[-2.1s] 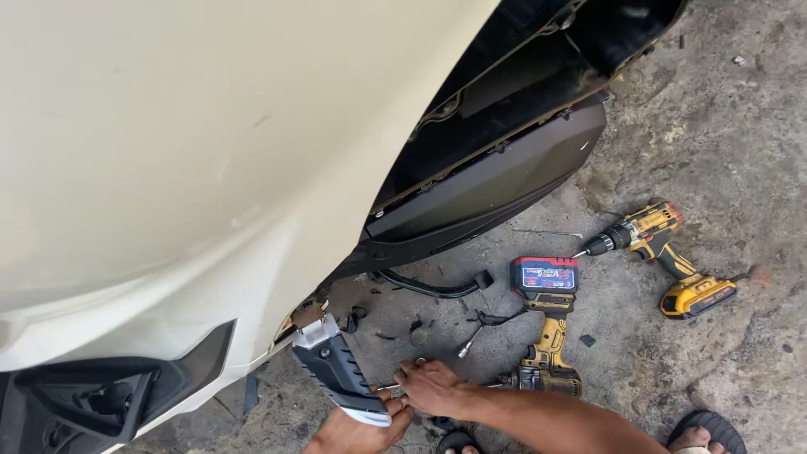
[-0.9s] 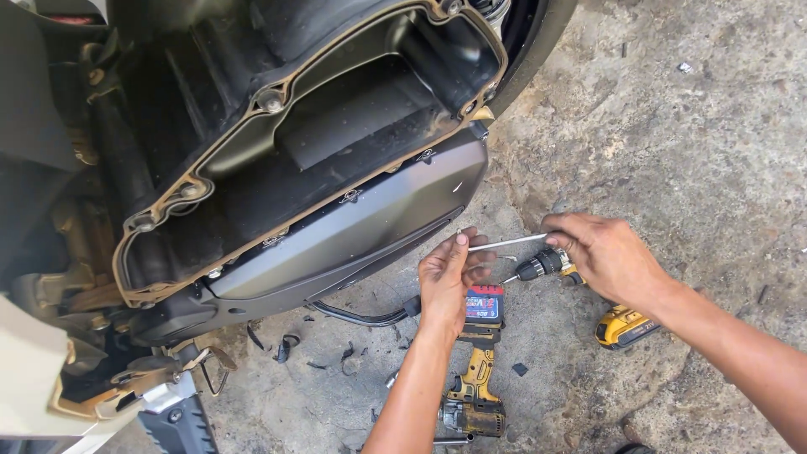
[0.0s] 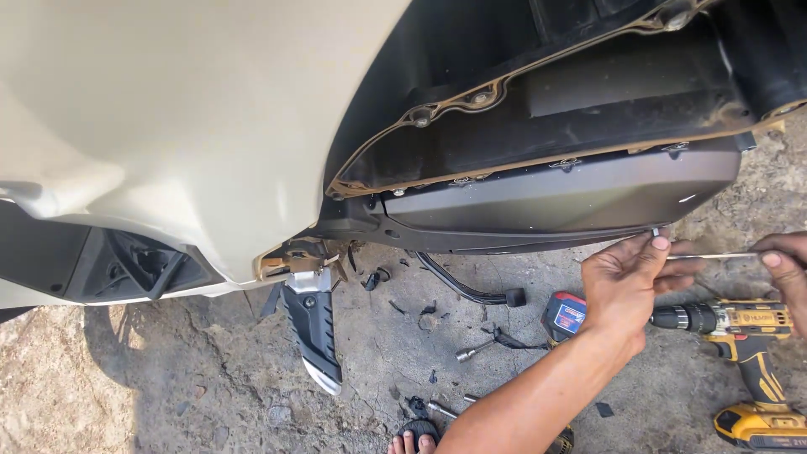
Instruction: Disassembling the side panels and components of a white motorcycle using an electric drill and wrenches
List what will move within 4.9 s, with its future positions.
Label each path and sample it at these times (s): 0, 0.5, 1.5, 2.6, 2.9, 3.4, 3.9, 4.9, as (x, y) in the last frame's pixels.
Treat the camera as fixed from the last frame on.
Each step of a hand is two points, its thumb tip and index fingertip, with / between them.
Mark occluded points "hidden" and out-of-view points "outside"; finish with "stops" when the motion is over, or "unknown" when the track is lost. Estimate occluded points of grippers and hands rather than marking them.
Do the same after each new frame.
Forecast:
long silver hex key: (712, 256) (681, 270) outside (770, 361) outside outside (797, 380) (782, 409)
left hand: (664, 241)/(668, 241) (661, 245)/(660, 244) (667, 288)/(687, 254) (665, 250)/(651, 247) (671, 248)/(678, 244) (662, 243)/(657, 239) (667, 247)/(659, 232) (650, 234)/(662, 231)
right hand: (763, 256)/(754, 257) (684, 259)/(667, 246) (702, 300)/(686, 298) (651, 326)/(642, 315) (666, 320)/(651, 310) (663, 309)/(658, 301) (672, 285)/(648, 289) (663, 336)/(643, 325)

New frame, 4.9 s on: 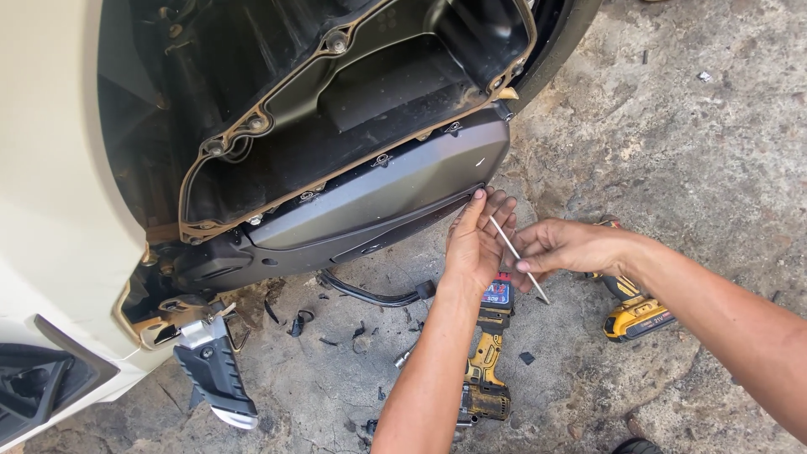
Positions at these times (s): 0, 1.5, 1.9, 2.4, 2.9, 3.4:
long silver hex key: (516, 253) (396, 424) stops
yellow impact wrench with red and blue battery: (487, 352) (479, 352) (480, 378) (521, 381) (377, 402) (339, 412)
silver socket driver bit: (403, 358) (403, 358) (396, 350) (434, 382) (319, 356) hidden
left hand: (479, 196)/(487, 192) outside (386, 363)/(373, 339) (412, 383)/(419, 372) (276, 336)/(297, 353) (270, 368)/(279, 372)
right hand: (518, 269)/(505, 268) (495, 357)/(469, 356) (502, 394)/(464, 377) (562, 402)/(503, 361) (397, 400)/(383, 374) (356, 408)/(354, 396)

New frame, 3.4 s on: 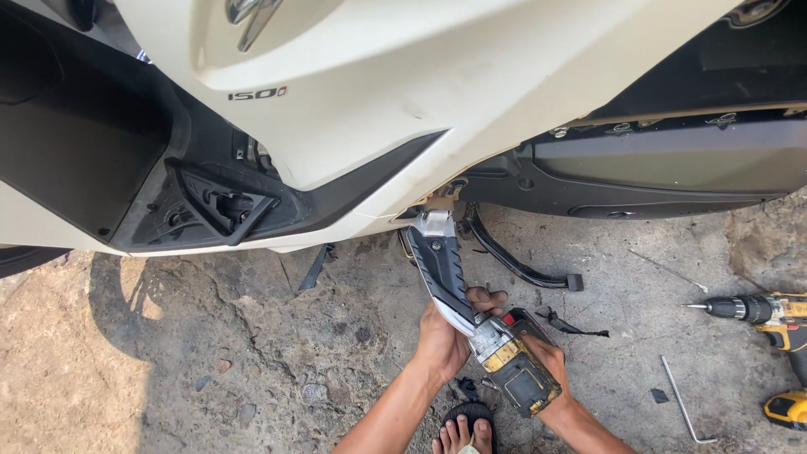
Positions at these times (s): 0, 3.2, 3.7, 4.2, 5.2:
yellow impact wrench with red and blue battery: (520, 359) (541, 327) hidden hidden (573, 350)
silver socket driver bit: hidden (503, 256) (446, 268) (469, 266) (505, 262)
left hand: (464, 289)/(476, 297) (461, 222)/(472, 226) (464, 222)/(481, 225) (456, 215)/(466, 220) (450, 222)/(454, 225)
right hand: (499, 363)/(503, 351) (536, 342)/(532, 326) unknown

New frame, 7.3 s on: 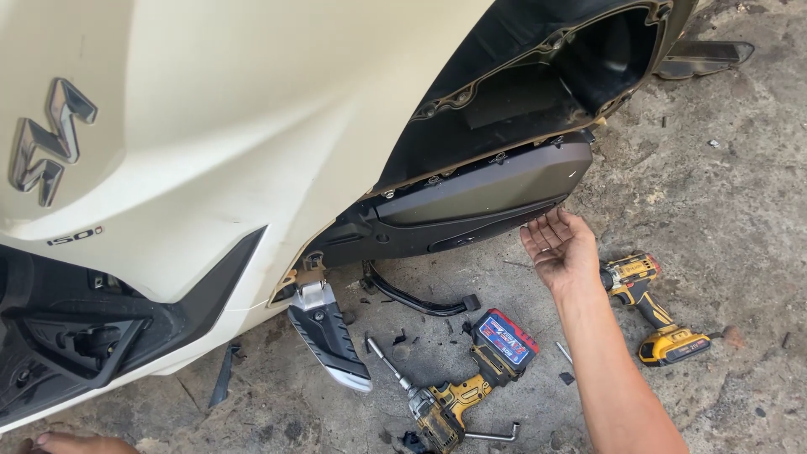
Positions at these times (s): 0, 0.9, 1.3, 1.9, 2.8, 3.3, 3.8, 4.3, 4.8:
long silver hex key: (564, 352) (564, 352) (564, 352) (564, 352) (564, 352) (574, 359) (585, 366) (597, 222) (594, 211)
long black slotted plastic cover: (435, 236) (433, 248) (435, 254) (441, 249) (450, 243) (457, 235) (464, 231) (469, 223) (460, 225)
left hand: (58, 415)/(42, 418) (351, 261)/(355, 229) (343, 259)/(361, 233) (345, 261)/(359, 240) (369, 260)/(365, 232) (372, 253)/(372, 209) (398, 237)/(389, 215) (426, 236)/(428, 203) (413, 242)/(412, 206)
right hand: (562, 210)/(554, 213) (522, 239)/(515, 240) (521, 241)/(524, 237) (392, 284)/(399, 246) (491, 267)/(508, 240) (560, 238)/(568, 211) (580, 362)/(584, 349) (572, 239)/(566, 231) (568, 213)/(554, 214)

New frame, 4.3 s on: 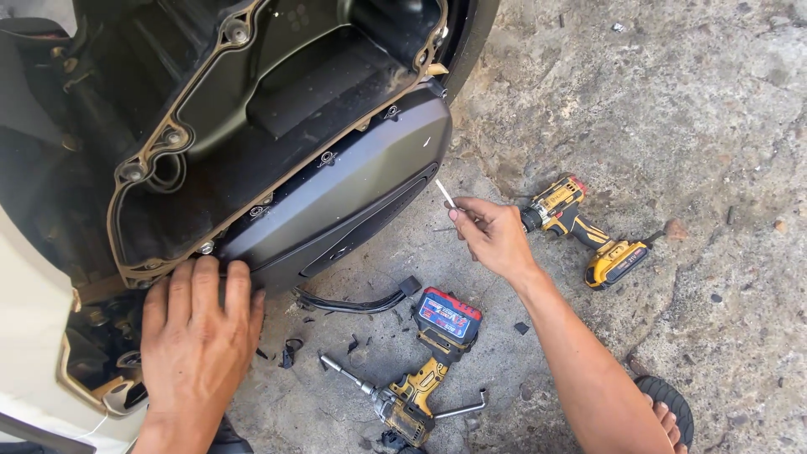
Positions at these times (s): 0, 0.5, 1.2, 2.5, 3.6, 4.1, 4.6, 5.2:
long silver hex key: (451, 203) (442, 194) (447, 196) (459, 193) (444, 182) (443, 204) (356, 338) (312, 354)
long black slotted plastic cover: (306, 255) (309, 254) (296, 263) (294, 257) (301, 251) (281, 287) (299, 280) (304, 273)
left hand: (252, 293)/(229, 261) (251, 297)/(223, 265) (273, 311)/(249, 271) (385, 241)/(381, 206) (415, 242)/(397, 192) (348, 354)/(312, 323) (206, 362)/(213, 337) (234, 351)/(218, 346)
right hand: (454, 218)/(448, 209) (439, 191)/(428, 196) (439, 193)/(434, 200) (446, 184)/(437, 176) (435, 175)/(432, 176) (430, 200)/(430, 219) (343, 343)/(348, 336) (296, 357)/(299, 331)

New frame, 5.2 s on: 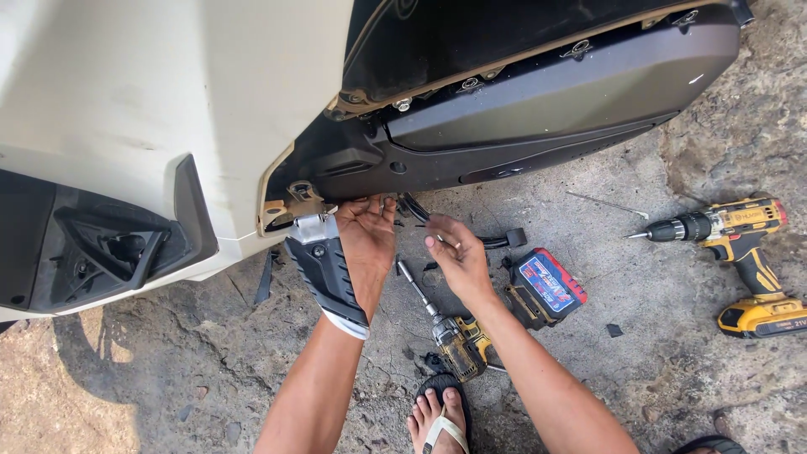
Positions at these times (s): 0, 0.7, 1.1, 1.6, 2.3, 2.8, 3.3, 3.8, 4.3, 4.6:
long silver hex key: (444, 242) (469, 278) (469, 278) (469, 278) (469, 278) (469, 278) (469, 278) (469, 278) (469, 278) hidden
long black slotted plastic cover: (460, 164) (460, 177) (469, 171) (468, 180) (470, 196) (474, 181) (480, 192) (467, 186) (489, 236) (521, 273)
left hand: (366, 203)/(355, 192) (383, 220)/(359, 198) (391, 221)/(376, 201) (387, 229)/(372, 212) (399, 229)/(382, 229) (392, 227)/(380, 229) (405, 215)/(396, 201) (372, 215)/(371, 217) (407, 247)/(396, 225) (428, 288)/(419, 241)
right hand: (428, 238)/(432, 216) (463, 197)/(451, 193) (473, 194)/(446, 187) (475, 194)/(450, 191) (489, 214)/(452, 198) (491, 199)/(453, 193) (507, 212)/(465, 219) (759, 157)/(687, 147) (690, 201)/(675, 224) (740, 223)/(712, 256)

